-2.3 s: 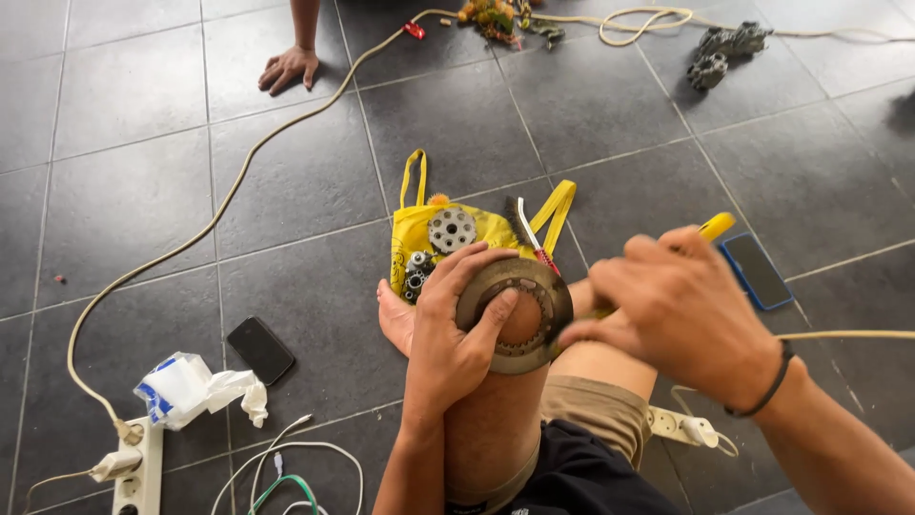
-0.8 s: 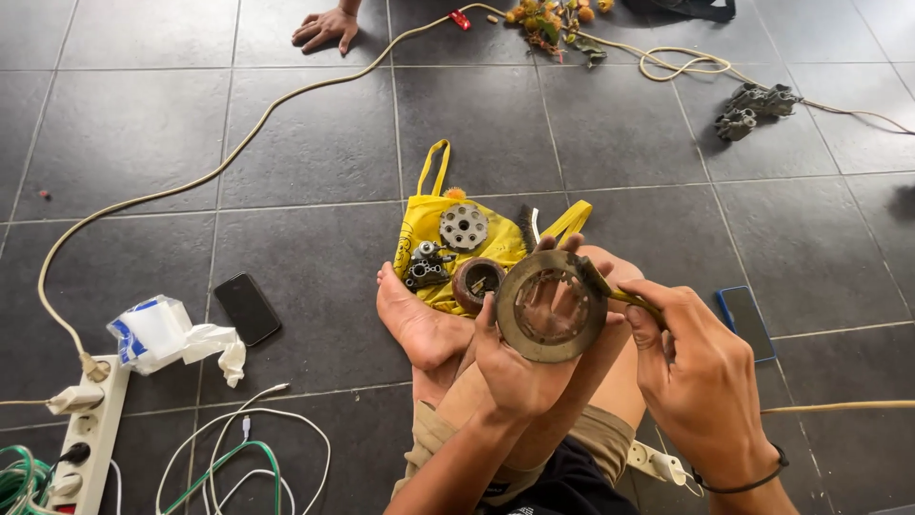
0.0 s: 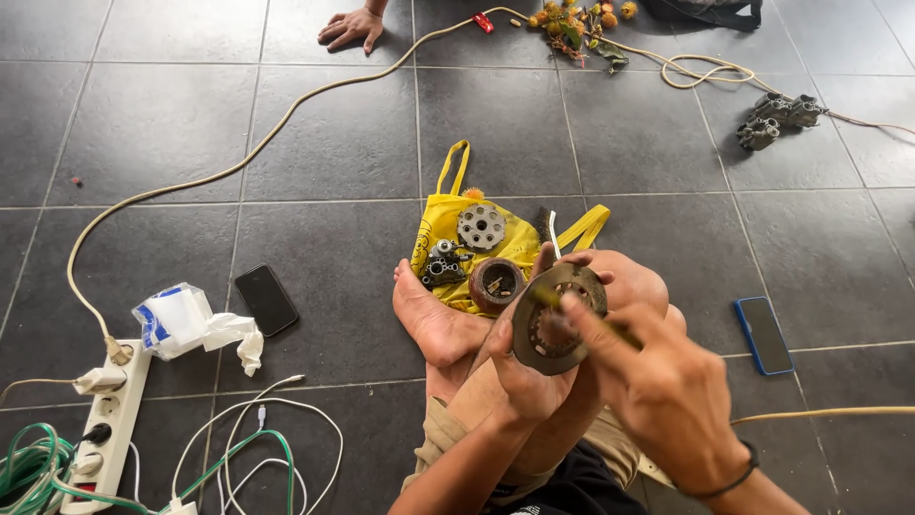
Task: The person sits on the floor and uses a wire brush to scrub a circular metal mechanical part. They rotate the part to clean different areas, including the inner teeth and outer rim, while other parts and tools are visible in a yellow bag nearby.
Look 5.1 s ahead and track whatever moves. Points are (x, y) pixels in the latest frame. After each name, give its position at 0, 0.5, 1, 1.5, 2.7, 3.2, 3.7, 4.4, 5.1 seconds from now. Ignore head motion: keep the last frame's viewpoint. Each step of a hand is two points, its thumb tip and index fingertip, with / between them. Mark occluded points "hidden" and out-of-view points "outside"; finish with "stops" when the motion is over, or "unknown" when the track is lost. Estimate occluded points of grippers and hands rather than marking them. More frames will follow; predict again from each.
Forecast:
metal ring plate with inner teeth: (559, 319) (538, 345) (453, 385) (448, 338) (530, 334) (589, 260) (552, 300) (543, 314) (549, 320)
yellow-handled wire brush: (586, 318) (546, 345) (447, 436) (476, 308) (527, 334) (593, 253) (544, 299) (560, 293) (548, 309)
left hand: (505, 320)/(548, 251) (480, 371)/(412, 272) (353, 452)/(400, 275) (314, 388)/(412, 182) (393, 346)/(493, 223) (522, 250)/(575, 189) (491, 295)/(536, 237) (480, 300)/(531, 249) (489, 306)/(541, 258)
right hand: (593, 345)/(566, 300) (565, 366)/(545, 330) (475, 468)/(440, 433) (526, 357)/(481, 306) (596, 346)/(521, 322) (641, 276)/(596, 239) (604, 320)/(555, 302) (593, 320)/(566, 297) (593, 334)/(555, 314)

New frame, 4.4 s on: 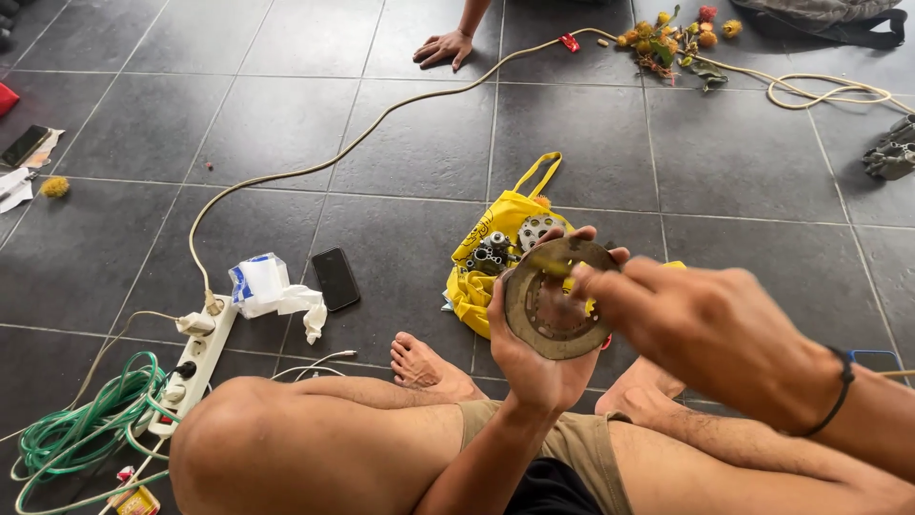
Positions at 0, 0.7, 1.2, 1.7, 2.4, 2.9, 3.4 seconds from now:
yellow-handled wire brush: (583, 278) (571, 294) (592, 261) (564, 296) (587, 258) (551, 309) (561, 290)
right hand: (618, 311)/(588, 280) (618, 327)/(577, 298) (634, 298)/(599, 260) (616, 330)/(571, 305) (629, 289)/(594, 260) (608, 340)/(559, 316) (607, 326)/(559, 307)

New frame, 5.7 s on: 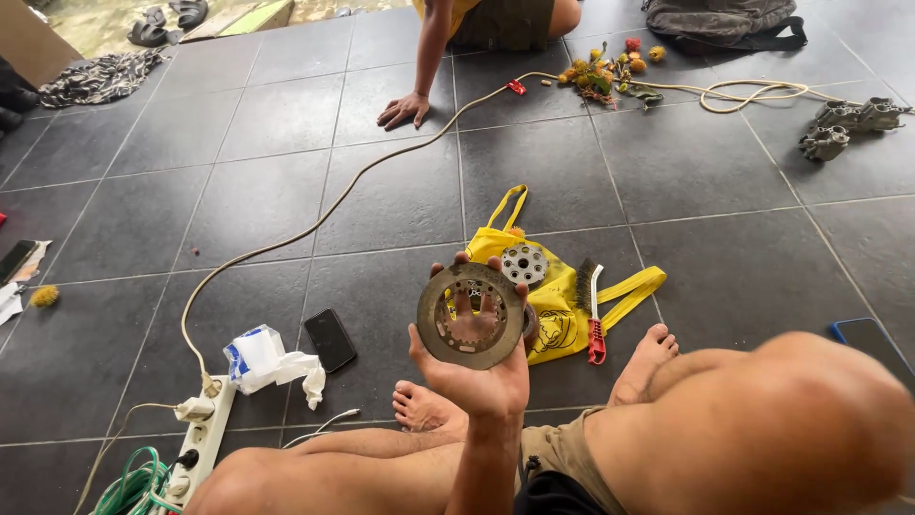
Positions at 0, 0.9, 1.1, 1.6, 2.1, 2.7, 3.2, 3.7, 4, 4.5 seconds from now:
metal ring plate with inner teeth: (470, 315) (511, 312) (510, 314) (514, 317) (512, 318) (510, 319) (511, 316) (483, 313) (484, 312) (531, 296)
yellow-handled wire brush: hidden (523, 289) (521, 283) (506, 329) (511, 310) (510, 319) (520, 275) (535, 238) (526, 252) (537, 241)
left hand: (412, 323)/(438, 267) (457, 310)/(500, 254) (455, 315)/(502, 258) (456, 320)/(503, 258) (457, 322)/(506, 262) (455, 321)/(503, 261) (454, 318)/(499, 260) (427, 324)/(457, 260) (435, 329)/(447, 270) (480, 320)/(467, 265)
right hand: (537, 1)/(567, 18) (555, 314)/(533, 298) (552, 309)/(527, 291) (560, 341)/(516, 333) (554, 340)/(524, 323) (538, 340)/(513, 325) (553, 294)/(525, 273) (546, 254)/(539, 229) (533, 261)/(524, 251) (543, 245)/(535, 235)

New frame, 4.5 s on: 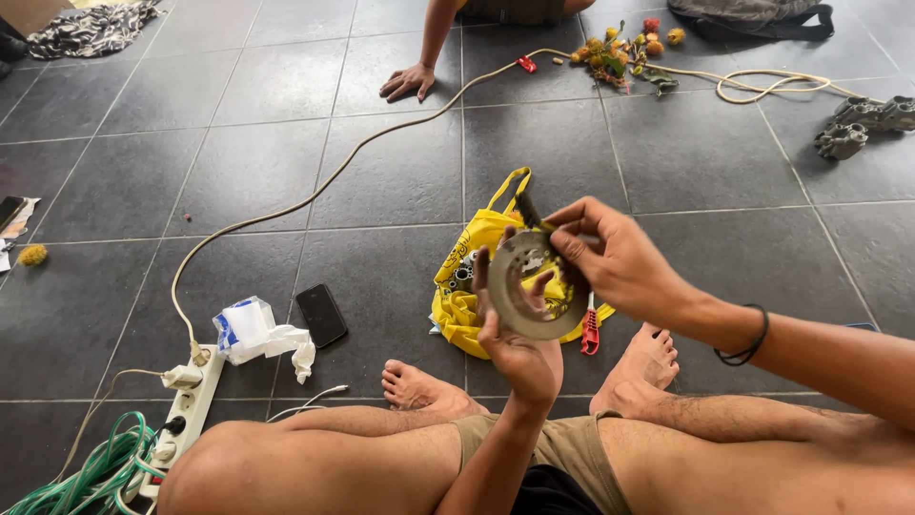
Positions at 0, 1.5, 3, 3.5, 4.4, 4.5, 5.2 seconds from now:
metal ring plate with inner teeth: (538, 285) (523, 299) (506, 301) (516, 300) (515, 300) (516, 301) (523, 302)
yellow-handled wire brush: (548, 227) (534, 271) (507, 315) (526, 276) (532, 272) (518, 314) (540, 266)
left hand: (483, 307)/(473, 249) (474, 298)/(511, 236) (441, 299)/(484, 245) (454, 295)/(498, 241) (438, 296)/(506, 240) (439, 300)/(507, 244) (440, 301)/(513, 244)
right hand: (554, 232)/(546, 221) (612, 309)/(542, 267) (552, 339)/(515, 315) (580, 302)/(533, 272) (585, 301)/(541, 274) (554, 339)/(529, 315) (576, 295)/(550, 262)

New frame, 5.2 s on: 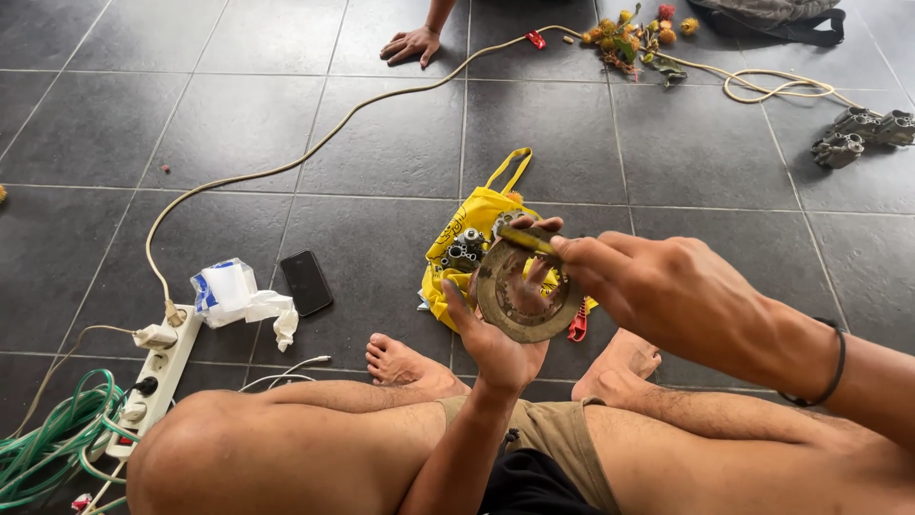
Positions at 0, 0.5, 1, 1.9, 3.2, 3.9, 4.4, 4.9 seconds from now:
metal ring plate with inner teeth: (530, 285) (529, 287) (531, 285) (523, 285) (514, 284) (522, 282) (506, 284) (500, 281)
yellow-handled wire brush: (550, 249) (531, 285) (557, 249) (541, 256) (515, 286) (500, 308) (511, 261) (501, 268)
left hand: (444, 276)/(526, 223) (442, 280)/(528, 225) (446, 278)/(527, 223) (438, 279)/(517, 217) (433, 289)/(496, 230) (432, 287)/(508, 222) (417, 292)/(499, 223) (412, 293)/(483, 225)
right hand: (585, 281)/(561, 245) (564, 317)/(539, 292) (585, 280)/(569, 253) (572, 287)/(556, 257) (561, 310)/(518, 292) (567, 332)/(514, 306) (574, 305)/(514, 270) (553, 300)/(506, 282)

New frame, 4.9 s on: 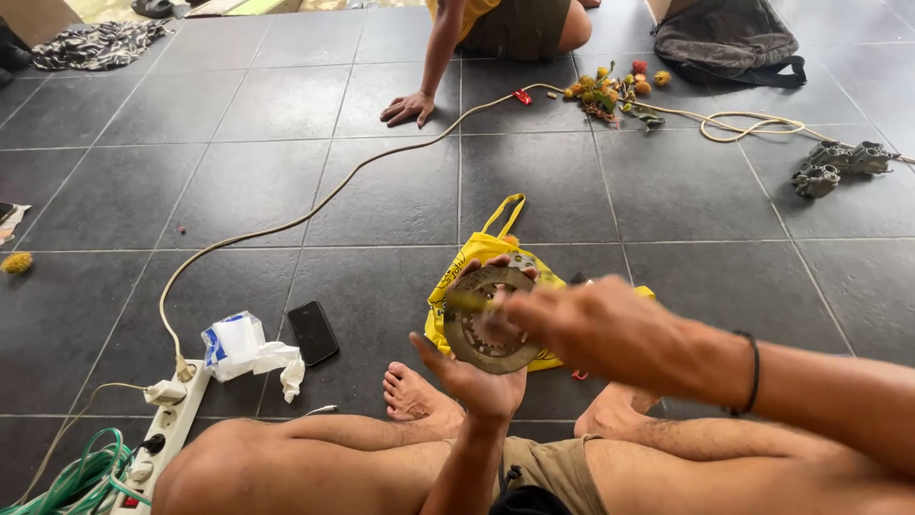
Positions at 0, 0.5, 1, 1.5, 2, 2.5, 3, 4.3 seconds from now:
yellow-handled wire brush: (495, 306) (491, 335) (513, 293) (498, 320) (494, 341) (512, 298) (503, 316) (518, 294)
right hand: (546, 334)/(499, 319) (554, 352)/(496, 335) (540, 320)/(520, 293) (559, 334)/(504, 318) (531, 357)/(511, 354) (539, 320)/(527, 314) (532, 336)/(518, 332) (545, 318)/(527, 296)

